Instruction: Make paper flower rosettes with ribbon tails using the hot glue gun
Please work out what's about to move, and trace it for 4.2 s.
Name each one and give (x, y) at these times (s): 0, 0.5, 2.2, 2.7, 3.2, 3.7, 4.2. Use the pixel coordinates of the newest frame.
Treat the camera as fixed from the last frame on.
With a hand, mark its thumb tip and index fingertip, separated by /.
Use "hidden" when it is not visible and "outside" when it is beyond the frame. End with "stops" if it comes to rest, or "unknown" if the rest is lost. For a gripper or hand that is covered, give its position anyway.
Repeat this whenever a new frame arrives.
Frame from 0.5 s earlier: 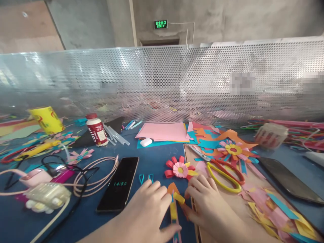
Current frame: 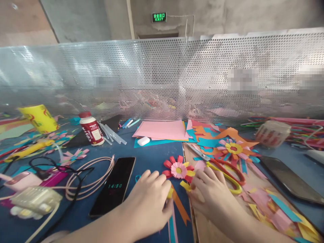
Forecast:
yellow hot glue gun: (34, 148) (34, 148) (34, 148) (48, 136) (77, 110) hidden outside
yellow paper loop: (170, 193) (174, 182) (171, 182) stops
left hand: (169, 196)/(165, 200) (172, 183)/(169, 187) unknown

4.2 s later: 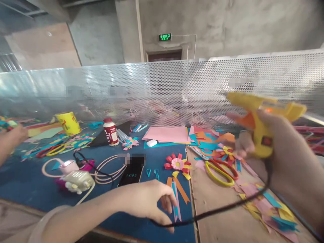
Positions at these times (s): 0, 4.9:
yellow hot glue gun: (261, 115) (76, 152)
right hand: (259, 110)/(230, 115) (95, 132)/(95, 136)

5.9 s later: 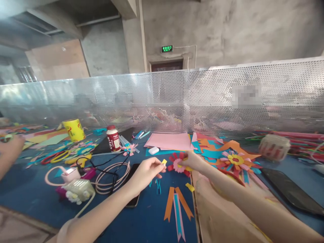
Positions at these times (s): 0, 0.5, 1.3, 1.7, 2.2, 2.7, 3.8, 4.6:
red and pink paper flower rosette: (179, 164) (178, 141) (183, 136) (183, 140) (183, 141) (183, 141) (182, 141) (179, 144)
yellow paper loop: (164, 162) (168, 155) (175, 145) (175, 147) (174, 148) (174, 148) (174, 149) (171, 153)
left hand: (166, 164)/(164, 169) (171, 158)/(166, 160) (175, 148)/(173, 148) (175, 151)/(175, 145) (175, 151)/(174, 146) (175, 152)/(174, 148) (176, 153)/(175, 147) (174, 146)/(174, 144)
right hand: (178, 156)/(179, 154) (180, 138)/(183, 136) (186, 133)/(189, 128) (184, 137)/(188, 129) (183, 138)/(187, 129) (184, 137)/(187, 130) (184, 138)/(188, 129) (180, 142)/(184, 132)

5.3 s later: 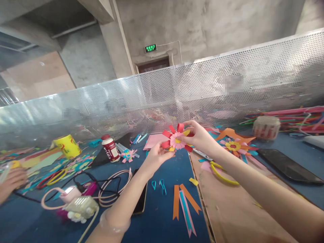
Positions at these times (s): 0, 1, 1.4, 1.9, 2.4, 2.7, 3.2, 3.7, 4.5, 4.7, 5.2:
red and pink paper flower rosette: (177, 140) (178, 139) (178, 139) (174, 144) (174, 145) (174, 145) (175, 158) (175, 160) (175, 158) (172, 152) (177, 152)
yellow paper loop: (172, 149) (172, 148) (173, 148) (170, 155) (170, 156) (170, 155) (172, 145) (172, 147) (171, 146) (166, 143) (176, 162)
left hand: (176, 152)/(173, 144) (175, 149)/(176, 145) (175, 148)/(176, 144) (174, 149)/(174, 149) (174, 150)/(173, 151) (174, 149)/(173, 148) (170, 145)/(174, 149) (176, 154)/(176, 153) (176, 153)/(176, 152) (171, 149)/(171, 148) (175, 156)/(180, 155)
right hand: (178, 137)/(181, 127) (179, 135)/(181, 127) (179, 136)/(181, 127) (175, 143)/(177, 131) (175, 144)/(177, 132) (175, 142)/(177, 131) (188, 165)/(181, 167) (186, 170)/(180, 171) (184, 167)/(178, 170) (189, 173)/(180, 170) (187, 153)/(184, 158)

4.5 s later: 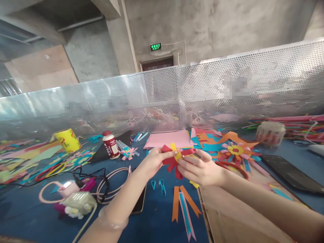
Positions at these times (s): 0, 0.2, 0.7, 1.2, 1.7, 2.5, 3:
red and pink paper flower rosette: (177, 159) (174, 153) (179, 152) (176, 152) (176, 164) (177, 179) (178, 180)
yellow paper loop: (173, 146) (168, 143) (178, 163) (177, 163) (175, 175) (173, 191) (177, 193)
yellow paper loop: (194, 184) (194, 184) (194, 184) (194, 184) (194, 181) (194, 183) (188, 188)
left hand: (178, 153)/(178, 153) (174, 149)/(173, 148) (177, 157)/(183, 156) (171, 152)/(176, 150) (175, 163)/(171, 161) (176, 173)/(174, 170) (175, 173)/(173, 165)
right hand: (186, 168)/(179, 171) (191, 175)/(182, 171) (189, 154)/(185, 159) (182, 151)/(181, 156) (195, 184)/(199, 186) (199, 185)/(200, 184) (194, 193)/(194, 191)

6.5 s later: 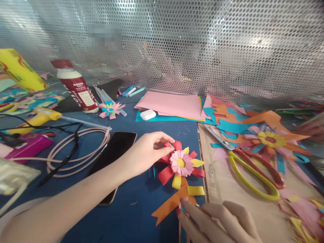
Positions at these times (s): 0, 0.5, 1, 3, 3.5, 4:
red and pink paper flower rosette: (181, 163) (183, 167) (186, 172) (180, 156) (180, 164) (183, 172)
yellow paper loop: (177, 182) (178, 187) (180, 191) (176, 176) (173, 182) (176, 192)
orange paper ribbon tail: hidden hidden (162, 203) (162, 203) (171, 211) (171, 216)
orange paper ribbon tail: (188, 196) (188, 196) (188, 196) (188, 196) (192, 202) (196, 211)
pink and blue paper ribbon tail: hidden hidden (185, 220) hidden (183, 213) (184, 217)
left hand: (172, 150)/(176, 145) (177, 152)/(180, 149) (179, 155)/(182, 152) (169, 142)/(172, 139) (172, 147)/(175, 144) (176, 154)/(179, 153)

